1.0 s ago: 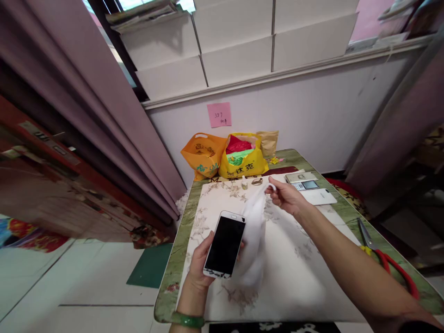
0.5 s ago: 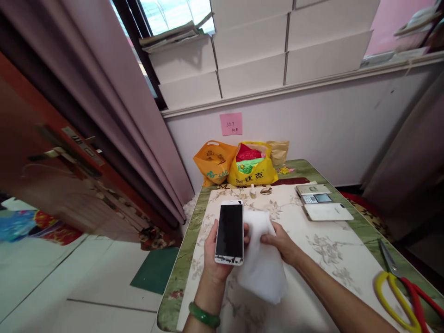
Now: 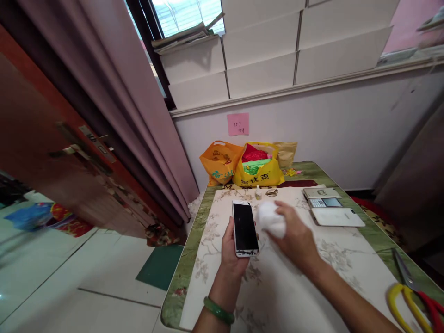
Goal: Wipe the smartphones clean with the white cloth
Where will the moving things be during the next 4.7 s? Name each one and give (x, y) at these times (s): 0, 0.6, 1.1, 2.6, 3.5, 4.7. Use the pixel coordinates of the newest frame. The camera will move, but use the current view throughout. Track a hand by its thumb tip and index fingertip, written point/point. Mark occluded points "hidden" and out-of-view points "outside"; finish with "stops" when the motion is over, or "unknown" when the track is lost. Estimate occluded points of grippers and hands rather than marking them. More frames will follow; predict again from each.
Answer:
white smartphone with rose-gold back: (245, 228) (252, 236) (249, 228) (238, 231) (242, 231) (257, 245)
white cloth: (271, 220) (257, 237) (252, 244) (255, 256) (279, 255) (259, 219)
left hand: (235, 218)/(247, 215) (243, 225)/(258, 224) (240, 224)/(253, 222) (231, 221)/(245, 219) (234, 224)/(245, 219) (248, 232)/(257, 227)
right hand: (268, 229)/(275, 212) (267, 245)/(254, 237) (268, 253)/(250, 245) (270, 267)/(249, 249) (294, 269)/(277, 248) (264, 229)/(255, 216)

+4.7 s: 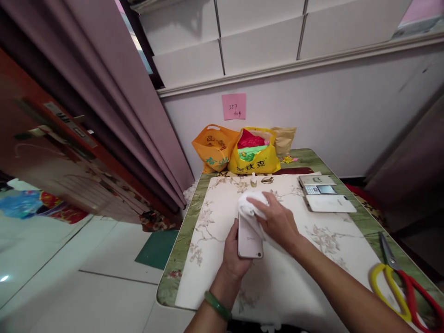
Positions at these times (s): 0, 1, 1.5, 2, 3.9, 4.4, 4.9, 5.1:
white smartphone with rose-gold back: (250, 233) (248, 229) (246, 233) (244, 237) (239, 215) (240, 217) (240, 220) (247, 227)
white cloth: (253, 207) (269, 206) (256, 238) (260, 221) (259, 216) (261, 225) (286, 244) (271, 241)
right hand: (257, 218)/(248, 204) (270, 200)/(267, 189) (266, 239)/(251, 223) (266, 221)/(254, 208) (264, 213)/(262, 196) (267, 234)/(257, 217) (286, 236)/(279, 219) (281, 241)/(268, 225)

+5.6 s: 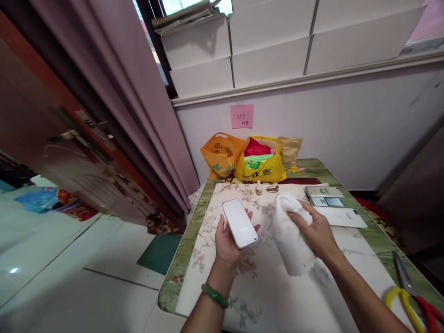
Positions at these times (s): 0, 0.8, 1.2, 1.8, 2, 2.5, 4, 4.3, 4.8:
white smartphone with rose-gold back: (240, 223) (248, 234) (258, 237) (256, 246) (255, 248) (252, 250) (240, 229) (255, 242) (245, 231)
white cloth: (291, 233) (263, 233) (281, 221) (261, 251) (270, 225) (292, 252) (283, 273) (257, 241) (260, 286)
left hand: (226, 216)/(238, 209) (244, 223)/(255, 221) (250, 226)/(260, 224) unknown
right hand: (291, 212)/(292, 201) (267, 233)/(260, 216) (282, 208)/(278, 195) (270, 249)/(257, 232) (273, 226)/(267, 211) (280, 218)/(274, 213) (283, 270)/(265, 249) (269, 248)/(254, 230) (273, 300)/(252, 279)

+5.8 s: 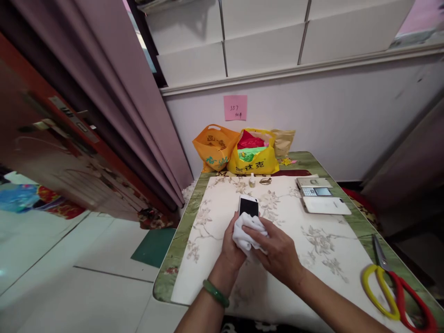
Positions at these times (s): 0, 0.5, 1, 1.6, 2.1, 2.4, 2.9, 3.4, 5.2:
white smartphone with rose-gold back: (248, 216) (237, 218) (239, 220) (245, 225) (243, 223) (249, 225) (247, 218) hidden (235, 213)
white cloth: (248, 233) (248, 246) (254, 236) (274, 248) (256, 236) (280, 239) (250, 232) (249, 227) (281, 268)
left hand: (240, 214)/(252, 216) (229, 210)/(245, 208) (232, 212)/(246, 207) (236, 214)/(248, 209) (253, 218)/(246, 206) (241, 213)/(252, 211) (241, 213)/(253, 214) unknown
right hand: (252, 245)/(245, 227) (255, 250)/(243, 237) (261, 238)/(251, 223) (270, 222)/(264, 208) (256, 238)/(256, 208) (274, 214)/(270, 197) (262, 241)/(247, 234) (260, 235)/(245, 228) (273, 229)/(268, 227)

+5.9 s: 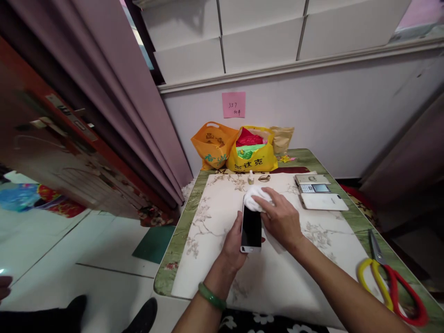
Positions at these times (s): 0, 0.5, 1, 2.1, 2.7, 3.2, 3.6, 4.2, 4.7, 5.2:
white smartphone with rose-gold back: (252, 227) (251, 228) (248, 228) hidden (247, 238) (237, 212) (234, 214) (232, 211) (233, 215) (243, 219)
white cloth: (257, 202) (253, 203) (252, 206) (259, 247) (278, 222) (255, 220) (252, 254) (253, 216) (262, 234) (242, 224)
left hand: (241, 212)/(254, 212) (245, 213)/(252, 212) (244, 212)/(247, 207) unknown
right hand: (265, 213)/(253, 203) (262, 213)/(249, 203) (261, 217)/(249, 209) (270, 252)/(253, 236) (275, 210)/(264, 202) (263, 226)/(253, 209) (258, 250)/(244, 237) (265, 227)/(252, 215) (264, 213)/(266, 206) (253, 230)/(238, 224)

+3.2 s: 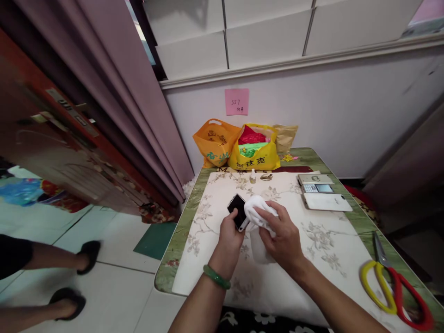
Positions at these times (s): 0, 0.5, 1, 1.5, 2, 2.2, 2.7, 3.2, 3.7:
white smartphone with rose-gold back: (239, 212) (235, 213) (234, 210) (235, 214) (244, 219) (247, 226) (238, 218) (246, 228) (230, 220)
white cloth: (258, 220) (254, 254) (256, 215) (264, 234) (244, 224) (253, 202) (243, 223) (254, 192) (255, 247)
left hand: (242, 215)/(238, 208) (234, 209)/(234, 206) (236, 209)/(233, 206) (233, 207)/(230, 202) (239, 209)/(249, 211) (239, 210)/(249, 212) (232, 208)/(245, 210) (238, 214)/(250, 217) (219, 207)/(237, 209)
right hand: (265, 226)/(256, 209) (260, 250)/(247, 236) (268, 227)/(255, 215) (266, 213)/(268, 205) (255, 230)/(240, 224) (261, 218)/(249, 205) (256, 232)/(241, 218) (261, 206)/(251, 192) (276, 261)/(250, 247)

